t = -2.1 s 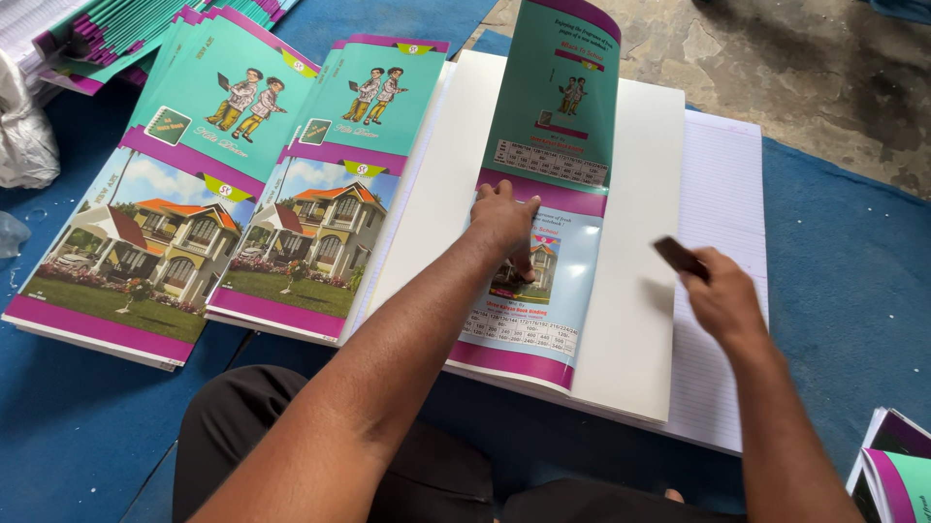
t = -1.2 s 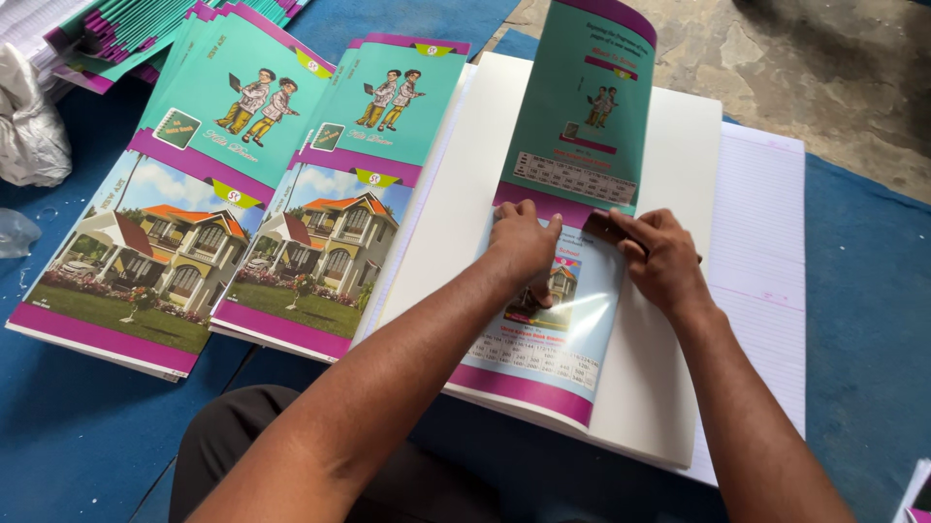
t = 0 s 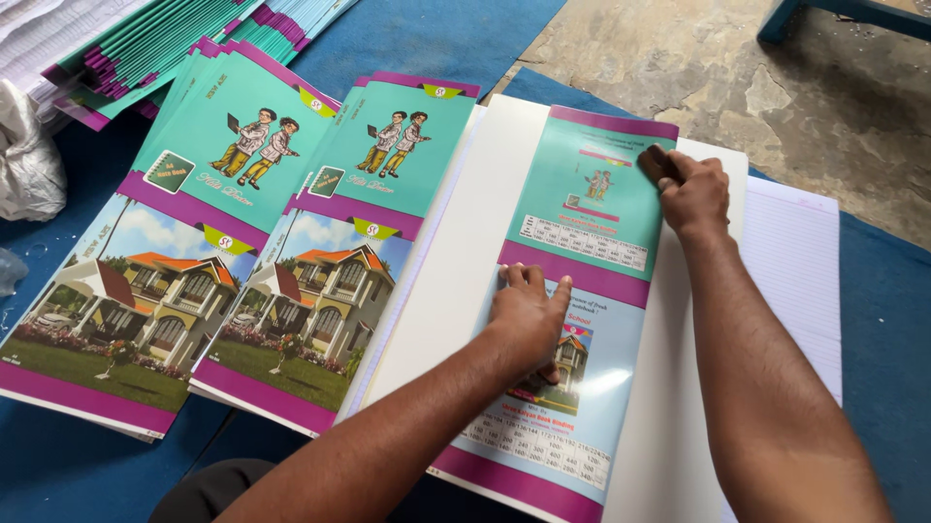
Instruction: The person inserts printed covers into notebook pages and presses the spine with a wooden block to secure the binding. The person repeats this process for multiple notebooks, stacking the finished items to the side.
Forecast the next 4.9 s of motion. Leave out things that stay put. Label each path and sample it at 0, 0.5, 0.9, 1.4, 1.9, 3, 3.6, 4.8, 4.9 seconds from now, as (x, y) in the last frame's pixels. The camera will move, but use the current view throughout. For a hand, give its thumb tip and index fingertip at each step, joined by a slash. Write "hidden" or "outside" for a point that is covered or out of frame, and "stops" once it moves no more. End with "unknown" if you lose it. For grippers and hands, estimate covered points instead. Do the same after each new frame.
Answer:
dark brown wooden block: (659, 166) (678, 135) (663, 151) (649, 190) (635, 241) (615, 401) (606, 497) (781, 486) (785, 488)
printed notebook cover sheet, white inside: (576, 273) (573, 275) (572, 275) (576, 270) (573, 271) (576, 287) stops
left hand: (551, 388)/(564, 274) (550, 390)/(561, 274) (551, 388)/(561, 274) (551, 385)/(564, 271) (559, 383)/(563, 267) (559, 372)/(555, 266) (562, 371)/(556, 266) (628, 396)/(603, 318) (623, 393)/(604, 318)
right hand: (664, 181)/(672, 152) (671, 149)/(686, 128) (667, 171)/(675, 140) (654, 210)/(660, 178) (642, 259)/(643, 226) (623, 420)/(606, 386) (624, 509)/(592, 478) (792, 470)/(799, 437) (790, 463)/(804, 437)

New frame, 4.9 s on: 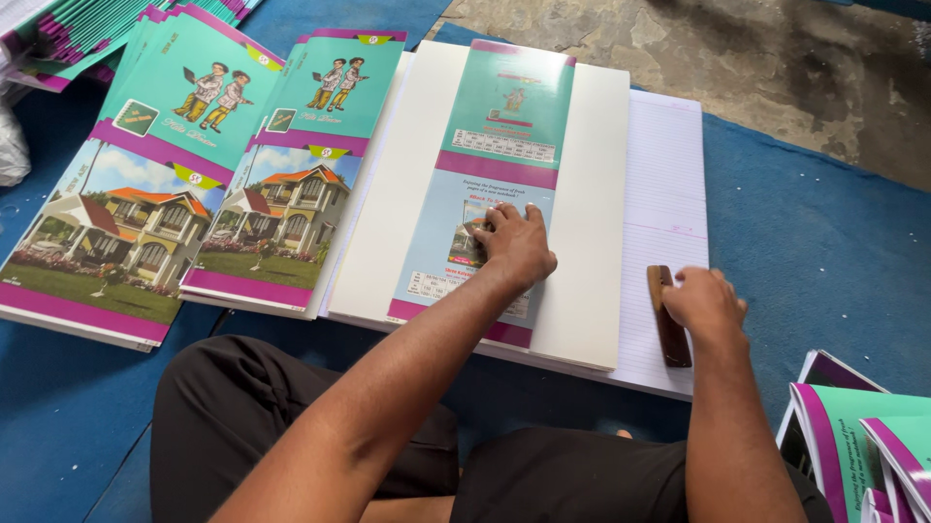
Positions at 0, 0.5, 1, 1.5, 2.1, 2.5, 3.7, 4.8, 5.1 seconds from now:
dark brown wooden block: (668, 315) hidden hidden hidden hidden hidden hidden (621, 314) (621, 314)
printed notebook cover sheet, white inside: (498, 176) (492, 161) (422, 148) (371, 134) (309, 157) (315, 158) (308, 150) stops
printed notebook cover sheet, white inside: hidden (504, 198) (504, 198) (504, 198) (504, 198) (504, 198) (508, 183) (559, 196) (564, 192)
left hand: (544, 256)/(526, 203) (536, 209)/(523, 208) (427, 141)/(425, 145) (309, 151)/(288, 120) (226, 189)/(215, 162) (251, 202)/(238, 170) (387, 214)/(354, 202) (431, 218)/(415, 200) (440, 215)/(423, 209)
right hand: (668, 294)/(679, 277) (598, 272)/(620, 272) (595, 273)/(611, 274) (595, 274)/(610, 275) (599, 272)/(613, 272) (592, 266)/(621, 271) (612, 253)/(619, 238) (694, 221)/(686, 206) (678, 199)/(670, 182)

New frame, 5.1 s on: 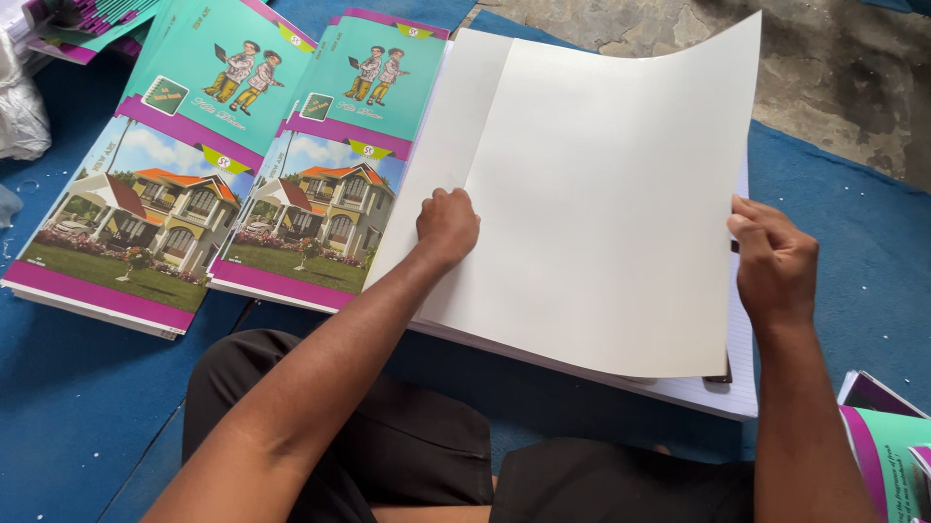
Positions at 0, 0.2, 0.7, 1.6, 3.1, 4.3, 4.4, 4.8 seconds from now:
printed notebook cover sheet, white inside: (604, 200) (600, 203) (587, 198) (554, 156) (545, 168) (545, 170) stops
left hand: (477, 217)/(460, 210) (480, 220)/(462, 211) (494, 199)/(476, 202) (496, 167)/(466, 190) (468, 185)/(471, 181) (523, 236)/(533, 169) stops
right hand: (739, 218)/(730, 199) (701, 204)/(702, 186) (579, 201)/(567, 167) (542, 160)/(577, 117) (511, 188)/(543, 146) (548, 183)/(568, 150) (550, 185)/(567, 154) (552, 191)/(572, 161)

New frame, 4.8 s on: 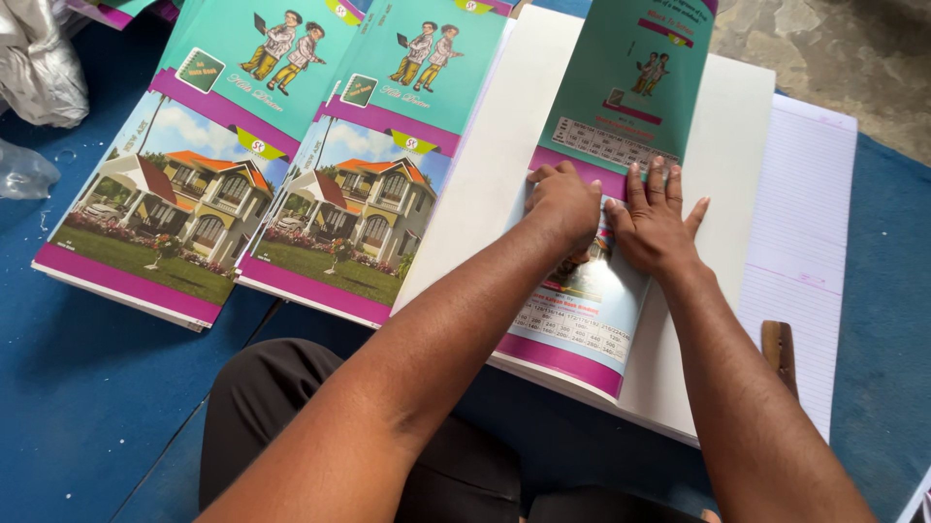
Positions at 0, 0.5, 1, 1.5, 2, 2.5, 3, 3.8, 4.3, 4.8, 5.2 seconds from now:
dark brown wooden block: (780, 360) (780, 360) (780, 360) (803, 317) (649, 259) (655, 199) (668, 136) (693, 69) (708, 52) (689, 77) (671, 121)
right hand: (612, 203)/(637, 167) (716, 221)/(719, 205) (776, 343)/(796, 352) (790, 321)/(802, 312) (656, 274)/(650, 237) (662, 215)/(658, 181) (676, 154)/(673, 119) (698, 88)/(707, 58) (708, 74)/(715, 54) (694, 100)/(699, 69) (677, 140)/(678, 108)

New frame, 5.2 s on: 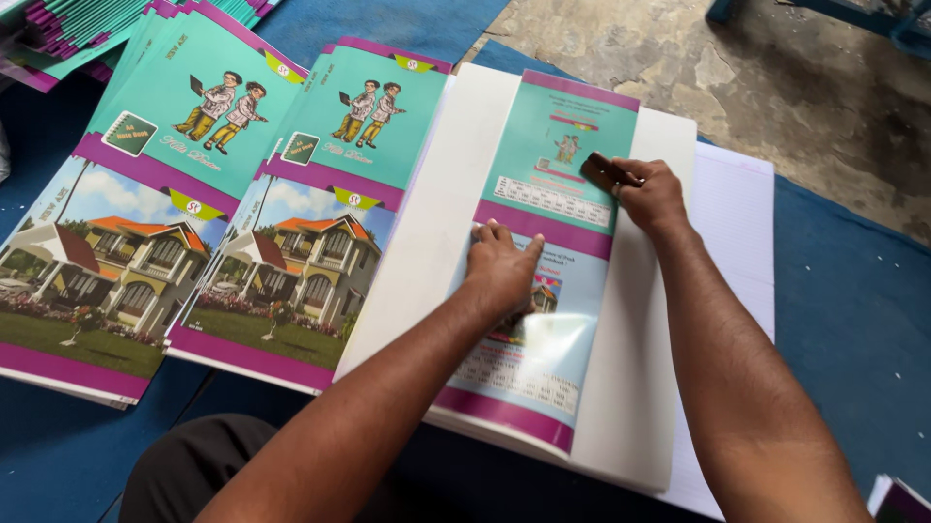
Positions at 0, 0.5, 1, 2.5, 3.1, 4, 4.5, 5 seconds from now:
dark brown wooden block: (610, 174) (617, 287) (629, 455) outside outside outside stops
printed notebook cover sheet, white inside: (544, 232) (545, 233) (548, 239) (546, 245) (538, 245) (440, 218) (363, 186) (316, 190)
left hand: (529, 312)/(537, 232) (534, 312)/(528, 228) (538, 305)/(524, 226) (565, 314)/(549, 270) (594, 332)/(554, 269) (430, 180)/(417, 143) (278, 186)/(278, 154) (222, 213)/(220, 176)
right hand: (618, 190)/(616, 161) (610, 255)/(602, 224) (606, 328)/(588, 296) (651, 407)/(637, 377) (723, 395)/(734, 370) (654, 371)/(672, 358) (656, 376)/(674, 357) (656, 371)/(678, 353)

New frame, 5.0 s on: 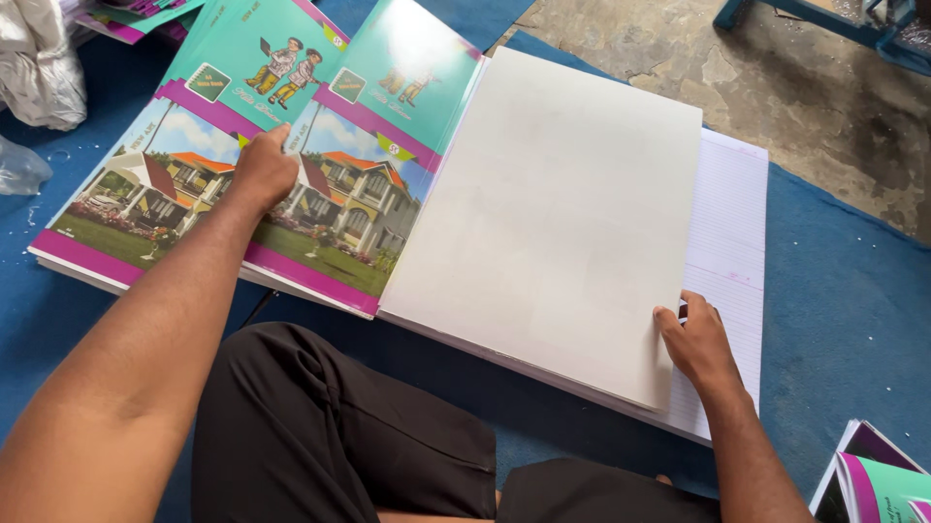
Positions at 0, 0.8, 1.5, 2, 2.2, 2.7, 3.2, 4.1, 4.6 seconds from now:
printed notebook cover sheet, white inside: (554, 214) (552, 209) (573, 213) (605, 230) (606, 226) (600, 223) (606, 214) (572, 174) (562, 176)
left hand: (286, 154)/(284, 123) (352, 164)/(350, 140) (445, 195)/(436, 182) (471, 215)/(467, 203) (471, 213)/(469, 203) (477, 218)/(486, 198) (516, 196)/(481, 196) (510, 186)/(481, 201) (491, 202)/(475, 190)
right hand: (659, 308)/(678, 298) (643, 292)/(679, 282) (694, 294)/(713, 274) (755, 279)/(747, 261) (769, 280)/(746, 256) (728, 251)/(716, 223) (596, 220)/(599, 187) (568, 175)/(606, 135) (537, 191)/(569, 151)

